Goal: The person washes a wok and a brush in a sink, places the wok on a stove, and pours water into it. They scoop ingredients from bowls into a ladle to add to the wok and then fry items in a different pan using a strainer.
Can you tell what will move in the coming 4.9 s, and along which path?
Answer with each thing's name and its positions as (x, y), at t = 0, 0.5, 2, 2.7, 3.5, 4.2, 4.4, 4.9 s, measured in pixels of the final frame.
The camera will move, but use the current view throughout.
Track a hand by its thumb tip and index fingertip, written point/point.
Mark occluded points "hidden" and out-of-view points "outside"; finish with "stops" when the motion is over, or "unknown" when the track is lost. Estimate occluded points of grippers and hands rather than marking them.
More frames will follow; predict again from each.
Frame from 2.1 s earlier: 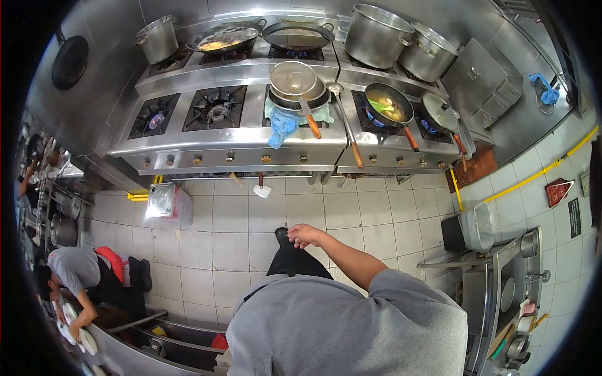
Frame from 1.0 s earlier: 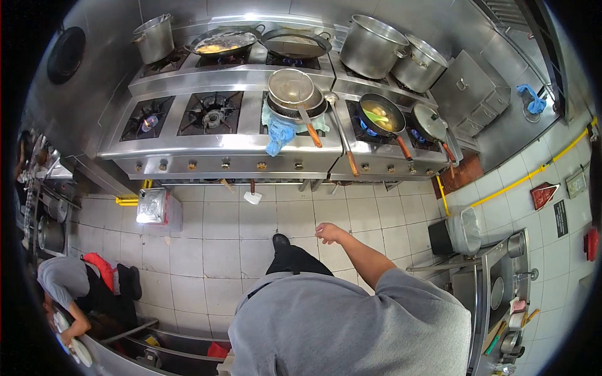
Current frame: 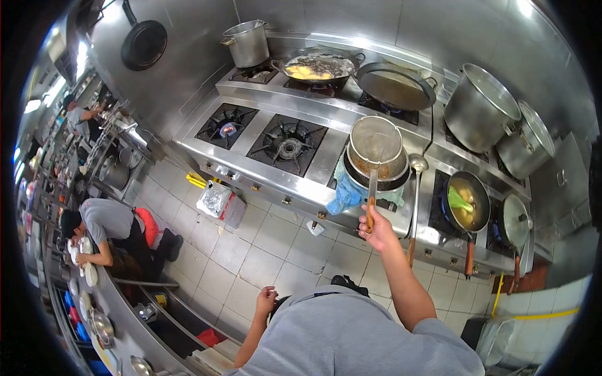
mesh strainer with wooden handle: (375, 143) (333, 61) (326, 60) (323, 54) (311, 52) (301, 50) (302, 51) (316, 63)
left hand: (274, 293)/(273, 288) (247, 281)/(247, 281) (210, 238)/(211, 239) (216, 232)/(217, 233) (217, 233)/(218, 234) (214, 239)/(216, 240) (214, 235)/(215, 236) (214, 229)/(215, 230)
right hand: (375, 208)/(365, 210) (343, 116)/(344, 115) (322, 72)/(323, 72) (333, 74)/(335, 68) (321, 73)/(324, 67) (310, 71)/(312, 66) (313, 74)/(317, 67) (326, 82)/(330, 77)

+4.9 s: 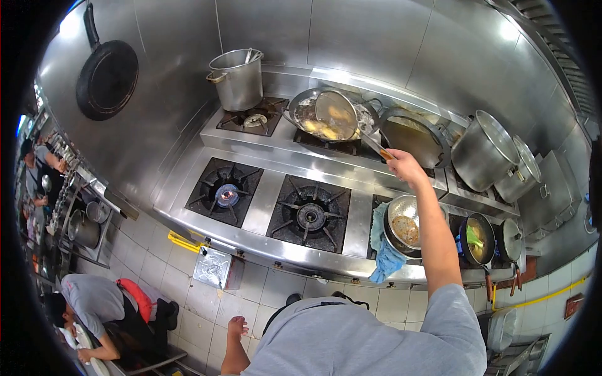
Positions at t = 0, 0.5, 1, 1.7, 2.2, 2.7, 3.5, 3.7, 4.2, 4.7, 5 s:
mesh strainer with wooden handle: (337, 115) (350, 111) (358, 103) (347, 106) (365, 87) (361, 93) (333, 95) (337, 90) (420, 174) (410, 216) (412, 208)
stove burner knob: (277, 265) (277, 265) (277, 265) (277, 265) (277, 265) (277, 265) (277, 265) (277, 265) (294, 270) (311, 275) (317, 273)
left hand: (243, 318)/(243, 318) (239, 319)/(240, 319) (240, 315)/(240, 315) (241, 323)/(242, 323) (242, 320)/(243, 320) (240, 318)/(240, 317) (237, 325)/(238, 325) (238, 325)/(239, 325) (252, 315)/(252, 316) (310, 272)/(312, 272) (313, 271)/(318, 270)
right hand: (390, 164)/(386, 152) (390, 162)/(385, 155) (403, 160)/(400, 147) (404, 157)/(400, 143) (403, 158)/(403, 144) (389, 158)/(392, 145) (362, 143)/(364, 133) (368, 146)/(369, 134) (397, 259)/(400, 251) (406, 289)/(405, 280) (409, 298)/(405, 289)

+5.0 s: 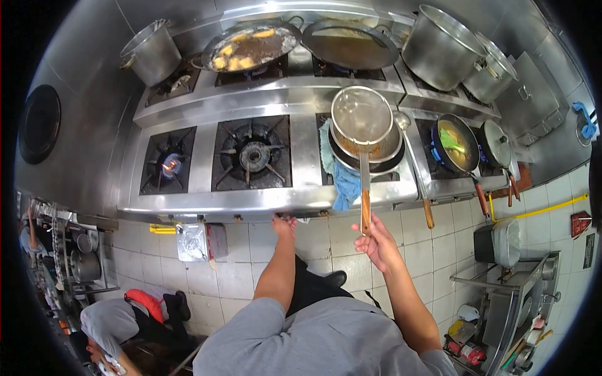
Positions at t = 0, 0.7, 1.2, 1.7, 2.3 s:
left hand: (274, 214)/(280, 212) (268, 214)/(283, 215) (269, 217)/(279, 215) (319, 254)/(317, 252) (396, 261)/(391, 259)
right hand: (373, 225)/(368, 214) (420, 280)/(418, 274) (420, 278)/(420, 273) (411, 308)/(414, 308) (431, 329)/(428, 327)

